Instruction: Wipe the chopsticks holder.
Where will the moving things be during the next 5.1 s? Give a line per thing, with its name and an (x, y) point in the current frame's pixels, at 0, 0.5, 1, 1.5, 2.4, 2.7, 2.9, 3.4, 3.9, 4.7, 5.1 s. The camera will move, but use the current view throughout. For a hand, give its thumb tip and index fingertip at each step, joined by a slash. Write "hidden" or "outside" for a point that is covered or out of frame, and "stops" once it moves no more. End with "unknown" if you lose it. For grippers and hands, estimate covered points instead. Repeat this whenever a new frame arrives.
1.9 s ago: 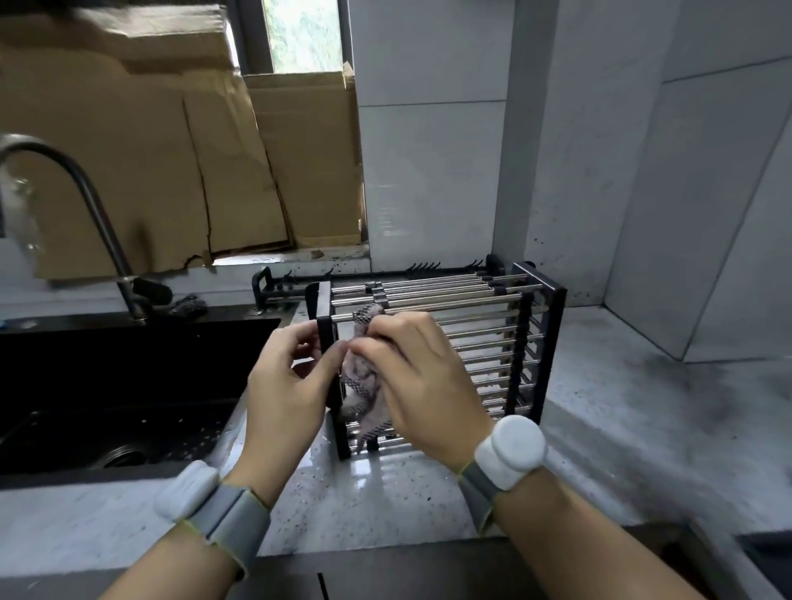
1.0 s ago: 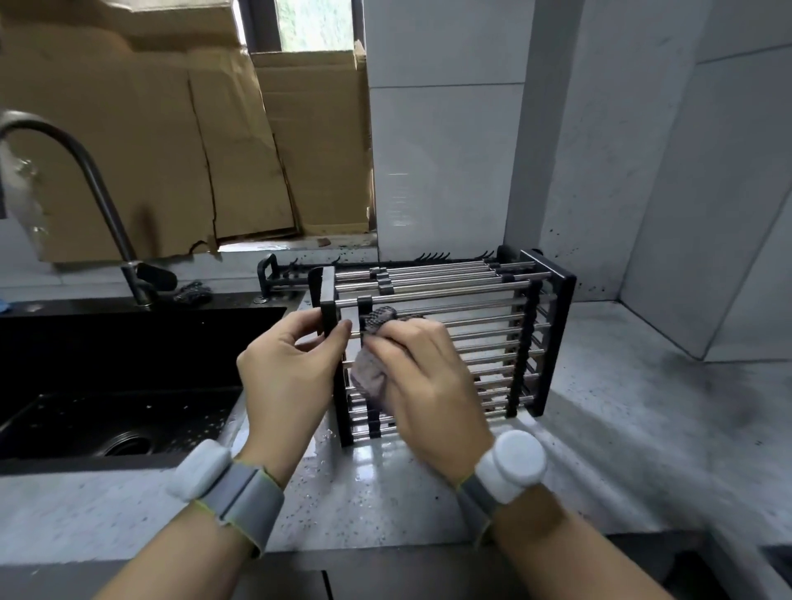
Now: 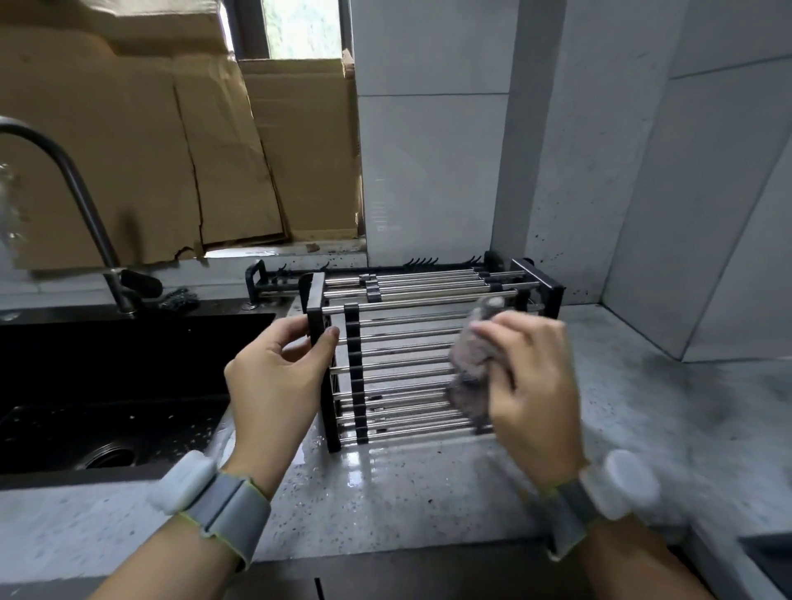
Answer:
pinkish-gray cleaning cloth: (478, 359) (511, 377) (520, 369) (509, 401) (512, 388) (509, 350) (503, 345) (423, 386) (430, 360) (474, 362) (376, 368)
right hand: (503, 350)/(490, 322) (535, 376)/(523, 356) (535, 354)/(540, 347) (526, 402)/(520, 388) (535, 370)/(526, 346) (496, 347)/(525, 324) (470, 344)/(505, 326) (435, 363)/(439, 349) (403, 367)/(430, 358) (438, 374)/(481, 348) (363, 378)/(372, 356)

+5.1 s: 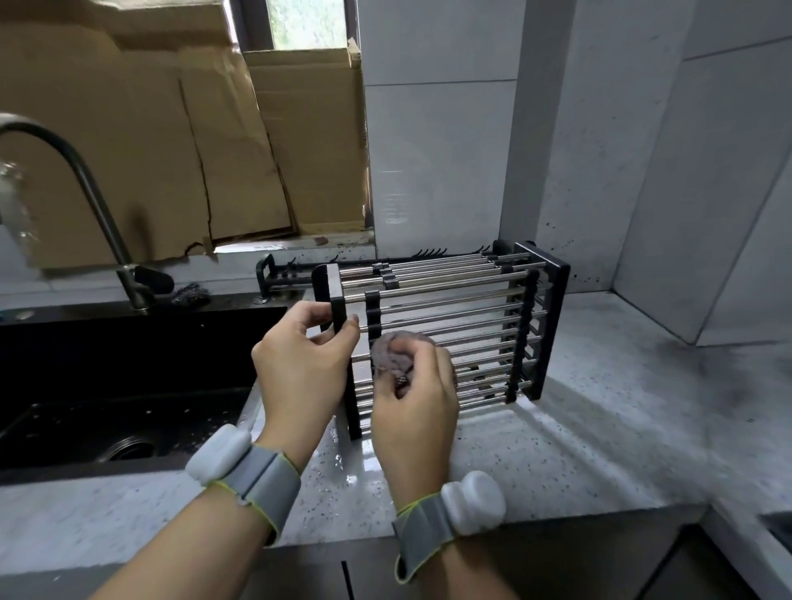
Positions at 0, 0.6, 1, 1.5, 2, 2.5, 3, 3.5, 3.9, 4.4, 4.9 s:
black dish rack with steel rods: (445, 338) (442, 338) (435, 325) (425, 330) (425, 324) (424, 328) (434, 329) (435, 329) (428, 330) stops
pinkish-gray cleaning cloth: (396, 358) (512, 358) (380, 389) (495, 365) (479, 357) (393, 376) (391, 353) (435, 323) (503, 363) (365, 392) (378, 397)
left hand: (355, 314)/(346, 316) (357, 319)/(345, 324) (353, 316)/(339, 322) (354, 331)/(323, 308) (357, 346)/(340, 303) (335, 347)/(350, 328) (345, 345)/(349, 343) (348, 342)/(362, 333) (344, 336)/(353, 326) (333, 341)/(337, 337) (337, 341)/(342, 321)
right hand: (384, 367)/(392, 345) (504, 355)/(522, 337) (382, 378)/(386, 359) (504, 353)/(512, 336) (481, 353)/(489, 334) (404, 379)/(393, 350) (382, 360)/(387, 324) (441, 326)/(442, 309) (520, 361)/(514, 336) (367, 395)/(360, 367) (386, 395)/(376, 372)

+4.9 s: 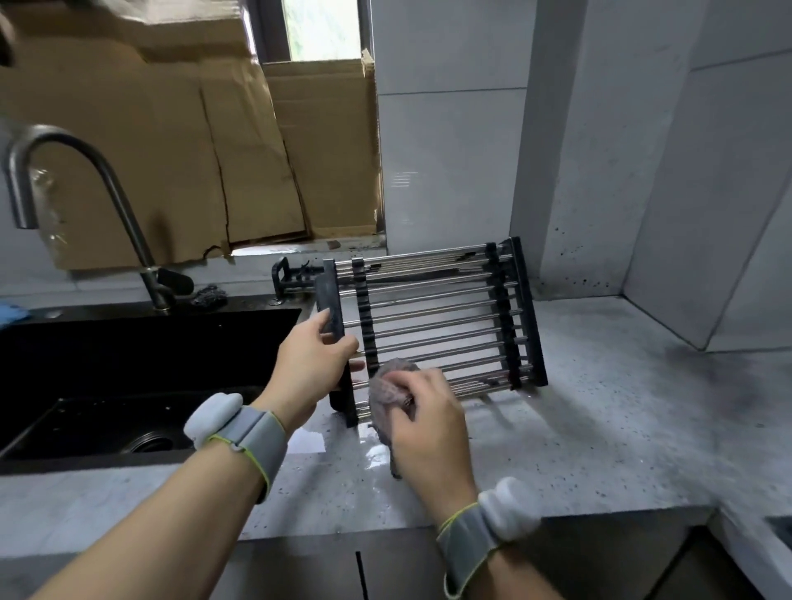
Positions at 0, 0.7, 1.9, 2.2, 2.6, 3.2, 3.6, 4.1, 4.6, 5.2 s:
black dish rack with steel rods: (433, 330) (430, 338) (447, 361) (444, 361) (435, 361) (396, 259) (395, 233) (425, 230) (389, 238) (425, 287)
pinkish-gray cleaning cloth: (391, 396) (339, 347) (534, 269) (455, 293) (401, 306) (447, 240) (518, 272) (562, 291) (549, 281) (551, 331)
left hand: (352, 341)/(356, 323) (298, 310)/(345, 318) (319, 316)/(358, 321) (322, 316)/(348, 327) (348, 354)/(344, 326) (292, 308)/(283, 291) (284, 263)/(283, 216) (369, 268)/(359, 205) (452, 268)/(401, 209) (455, 251)/(450, 234)
right hand: (399, 393)/(389, 371) (347, 346)/(327, 337) (528, 201)/(515, 216) (420, 244)/(414, 253) (334, 247)/(362, 257) (364, 185)/(391, 193) (481, 179)/(466, 180) (531, 202)/(506, 188) (500, 178)/(504, 209) (511, 269)/(541, 269)

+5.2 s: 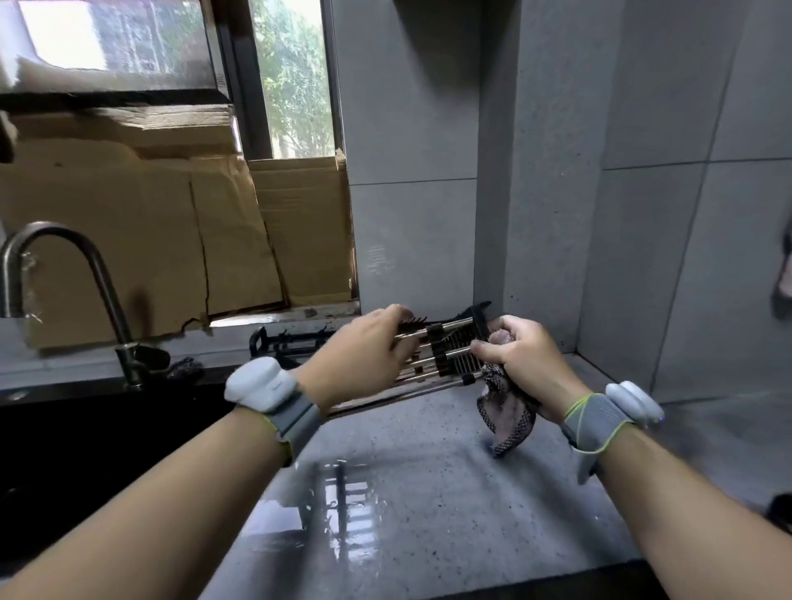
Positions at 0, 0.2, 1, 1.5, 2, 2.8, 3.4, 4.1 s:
black dish rack with steel rods: (394, 365) (398, 365) (390, 351) (424, 359) (419, 339) (415, 345) (338, 359) (292, 357)
pinkish-gray cleaning cloth: (505, 402) (519, 401) (497, 373) (453, 306) (395, 348) (399, 390) (421, 358) (403, 448)
left hand: (417, 335)/(413, 318) (409, 339)/(384, 352) (390, 317)/(381, 333) (418, 299)/(407, 342) (377, 271)/(406, 316) (393, 334)/(413, 329) (312, 344)/(335, 340) (297, 363)/(285, 352)
right hand: (467, 347)/(492, 347) (485, 339)/(502, 338) (514, 370)/(490, 350) (471, 311)/(458, 288) (422, 348)/(394, 325) (412, 426)/(385, 436) (419, 335)/(396, 311) (386, 413)/(361, 392)

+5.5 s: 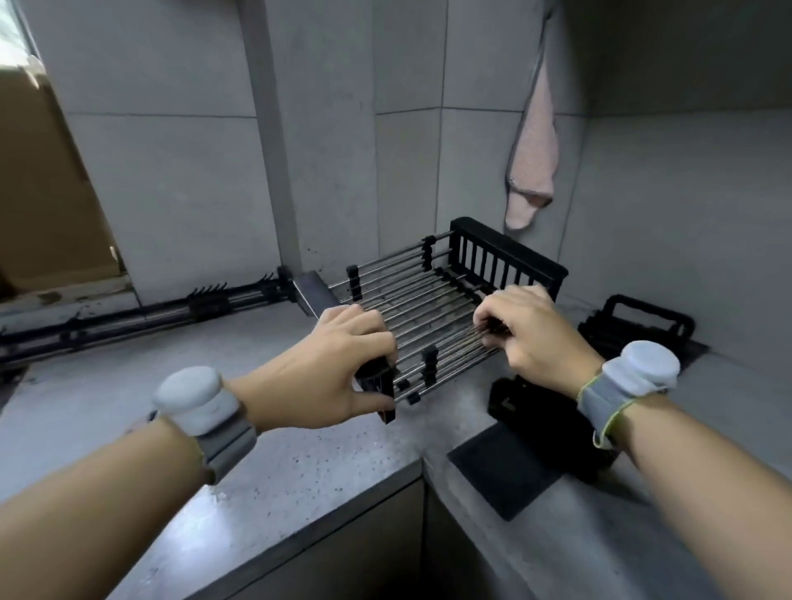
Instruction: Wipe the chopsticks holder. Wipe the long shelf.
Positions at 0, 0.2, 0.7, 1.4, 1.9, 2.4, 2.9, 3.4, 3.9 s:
black dish rack with steel rods: (431, 309) (475, 312) (561, 314) (597, 334) (607, 332) (524, 332) stops
pinkish-gray cleaning cloth: (178, 437) (178, 437) (178, 437) (178, 437) (178, 437) (178, 437) (174, 434) (218, 374) (223, 368)
left hand: (401, 402)/(384, 369) (461, 382)/(448, 344) (628, 372)/(615, 328) (672, 419)/(656, 375) (561, 363)/(556, 332) (174, 398)/(179, 380) (68, 457)/(86, 439) (67, 444)/(83, 433) (12, 465)/(25, 443)
right hand: (491, 339)/(483, 331) (533, 327)/(514, 309) (641, 354)/(614, 329) (689, 391)/(662, 376) (608, 308)/(573, 292) (250, 386)/(219, 372) (152, 438)/(157, 408) (198, 399)/(196, 376) (219, 375)/(204, 362)

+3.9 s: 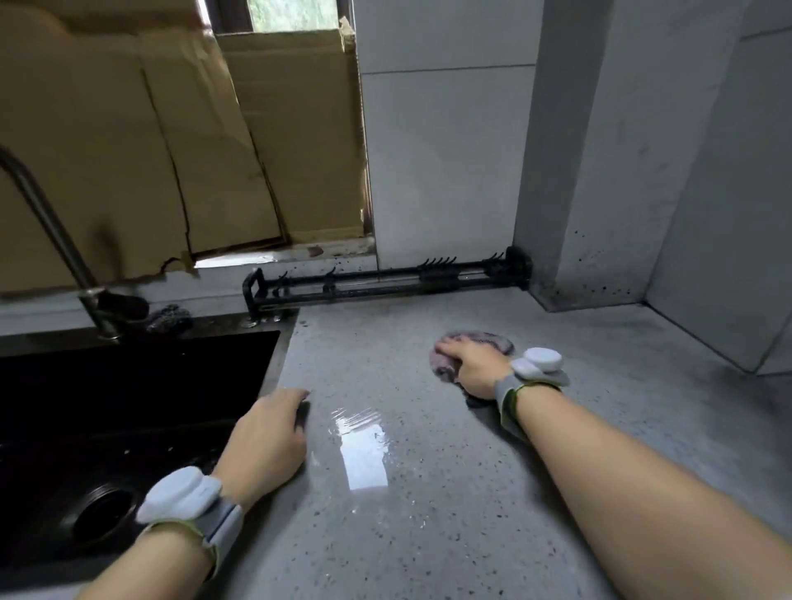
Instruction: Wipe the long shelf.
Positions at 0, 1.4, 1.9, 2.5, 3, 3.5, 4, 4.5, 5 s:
pinkish-gray cleaning cloth: (465, 356) (310, 468) (605, 504) outside (365, 441) (197, 483) (236, 375) (249, 360) (181, 308)
left hand: (302, 407)/(308, 387) (241, 470)/(267, 433) (302, 501)/(318, 470) outside/(57, 532) (163, 555)/(184, 530) (169, 517)/(154, 438) (196, 317)/(181, 334) (225, 269)/(244, 286) (204, 341)/(200, 335)
right hand: (458, 362)/(441, 343) (288, 494)/(288, 470) (573, 516)/(583, 461) outside (344, 447)/(355, 436) (191, 440)/(139, 445) (319, 289)/(316, 296) (205, 264)/(247, 282) (194, 267)/(187, 250)

